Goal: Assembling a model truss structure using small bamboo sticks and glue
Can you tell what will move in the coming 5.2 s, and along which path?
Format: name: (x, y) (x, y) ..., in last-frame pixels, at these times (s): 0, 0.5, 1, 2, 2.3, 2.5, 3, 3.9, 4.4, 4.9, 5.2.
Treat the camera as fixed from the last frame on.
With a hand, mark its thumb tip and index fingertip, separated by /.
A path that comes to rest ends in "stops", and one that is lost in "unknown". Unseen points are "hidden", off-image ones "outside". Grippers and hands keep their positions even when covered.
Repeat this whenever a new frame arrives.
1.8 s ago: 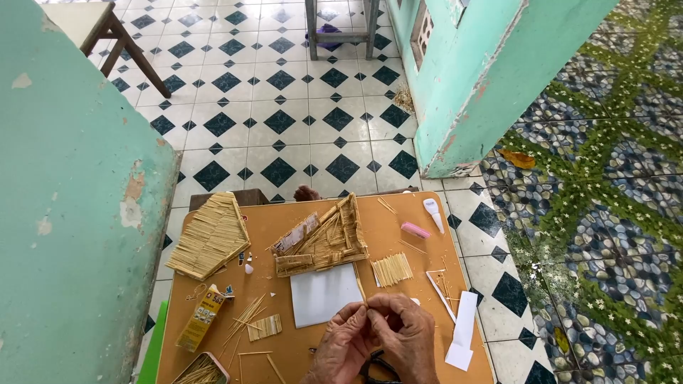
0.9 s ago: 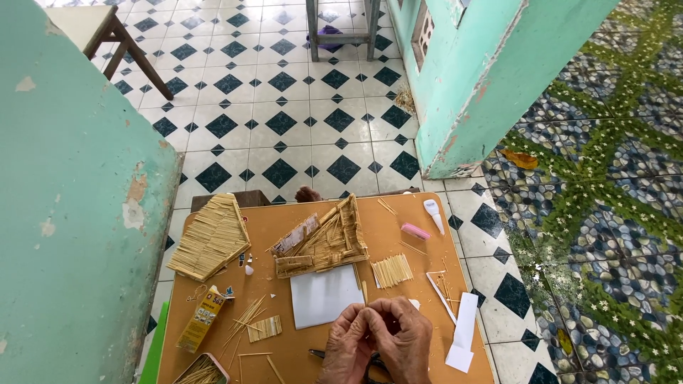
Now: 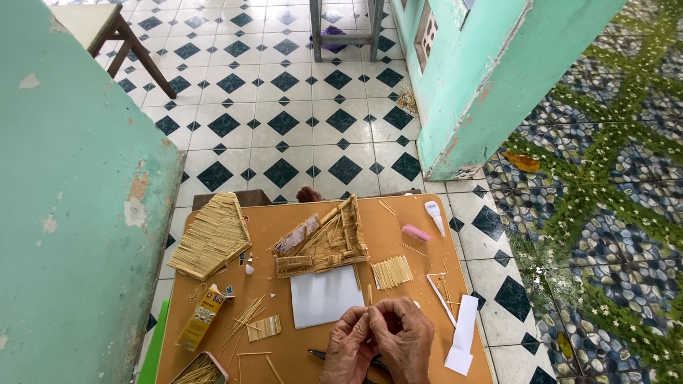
right hand: (373, 309)/(375, 315) (373, 310)/(374, 306) (375, 311)/(377, 310) (376, 306)/(374, 306) (376, 306)/(373, 307) (376, 307)/(373, 304) (377, 307)/(374, 304) (395, 313)/(391, 300) (420, 324)/(431, 306) (407, 308)/(415, 297) (417, 309)/(420, 298)

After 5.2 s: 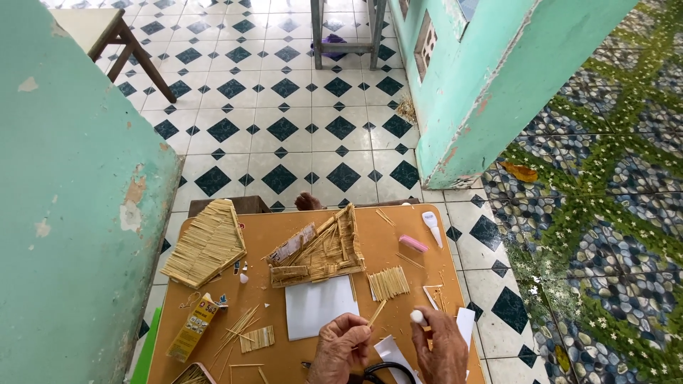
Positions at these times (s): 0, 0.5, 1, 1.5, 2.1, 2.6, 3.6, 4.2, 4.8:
small white glue bottle: (418, 318) (415, 314) (403, 320) (402, 316) stops
right hand: (413, 322)/(416, 310) (415, 325)/(419, 303) (419, 325)/(407, 308) (425, 322)/(406, 308) (425, 317)/(405, 304) (423, 317)/(404, 304) (422, 314)/(404, 304) (421, 312)/(405, 307) (418, 313)/(402, 310)

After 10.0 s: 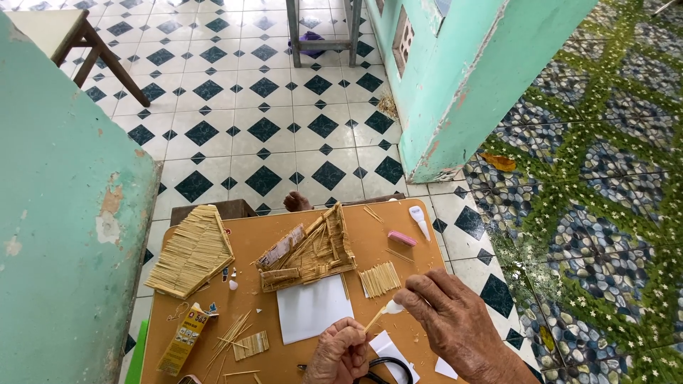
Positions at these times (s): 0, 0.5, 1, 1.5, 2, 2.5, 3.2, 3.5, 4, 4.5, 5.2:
small white glue bottle: (396, 306) (394, 308) (393, 309) (392, 309) (393, 307) (392, 307) (391, 307) (390, 309) (386, 314) (385, 318) (382, 321)
right hand: (414, 308)/(400, 292) (407, 301)/(396, 296) (408, 303)/(395, 295) (404, 301)/(393, 296) (408, 307)/(392, 292) (405, 300)/(395, 295) (406, 301)/(394, 296) (402, 304)/(393, 296) (406, 308)/(388, 300) (403, 318)/(390, 306) (389, 330)/(387, 316)

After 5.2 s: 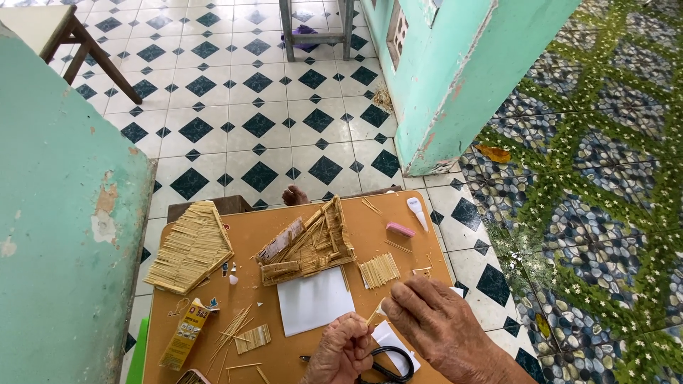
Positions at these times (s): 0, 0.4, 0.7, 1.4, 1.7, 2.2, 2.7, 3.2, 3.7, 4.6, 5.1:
small bundle of bamboo sticks: (376, 313) (374, 312) (374, 313) (374, 314) (374, 313) (375, 313) (374, 313) (375, 312) (372, 310) (349, 305) (347, 305)
small white glue bottle: (384, 308) (388, 304) (388, 305) (391, 306) (392, 306) (390, 307) (387, 309) (393, 307) (424, 299) (409, 303) (410, 300)
left hand: (367, 324)/(363, 329) (365, 326)/(359, 327) (366, 323)/(361, 328) (366, 324)/(360, 328) (367, 324)/(361, 330) (366, 324)/(362, 330) (366, 322)/(363, 329) (365, 323)/(361, 328) (362, 325)/(354, 328) (340, 320)/(337, 325) (340, 318)/(337, 323)
right hand: (391, 317)/(389, 303) (403, 312)/(393, 298) (400, 312)/(393, 299) (407, 314)/(395, 299) (409, 310)/(397, 299) (405, 319)/(393, 300) (399, 312)/(392, 303) (412, 316)/(397, 300) (424, 310)/(424, 297) (406, 306)/(413, 306) (403, 305)/(414, 300)

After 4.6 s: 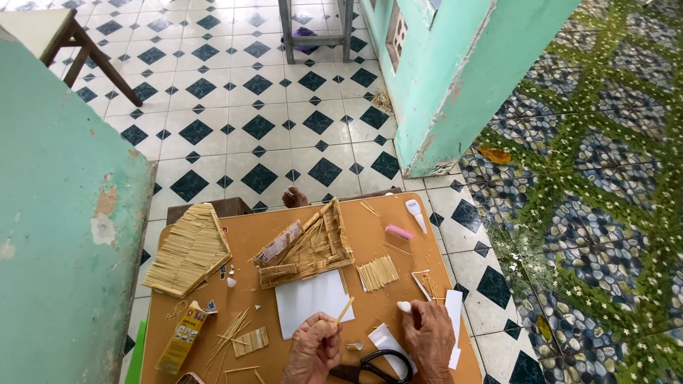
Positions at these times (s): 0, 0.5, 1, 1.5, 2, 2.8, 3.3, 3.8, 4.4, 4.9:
small bundle of bamboo sticks: (346, 309) (343, 309) (357, 292) (352, 286) (357, 285) (336, 280) (336, 280) (335, 280) (346, 279) (358, 288)
small whitish scrap: (354, 346) (354, 346) (352, 347) (348, 341) (364, 288) (353, 284) hidden hidden (375, 288) (361, 294)
left hand: (336, 324)/(334, 329) (336, 322)/(333, 327) (350, 306)/(345, 311) (345, 298)/(341, 301) (347, 296)/(345, 299) (328, 294)/(327, 296) (330, 294)/(326, 296) (329, 295)/(325, 295) (338, 293)/(337, 295) (350, 299)/(347, 301)
right hand: (404, 310)/(410, 309) (401, 309)/(412, 303) (350, 342)/(354, 342) (348, 343)/(354, 345) (369, 292)/(367, 286) (375, 289)/(375, 282) (365, 287)/(351, 275) (357, 280)/(354, 277) (383, 288)/(377, 286) (363, 296)/(360, 294)

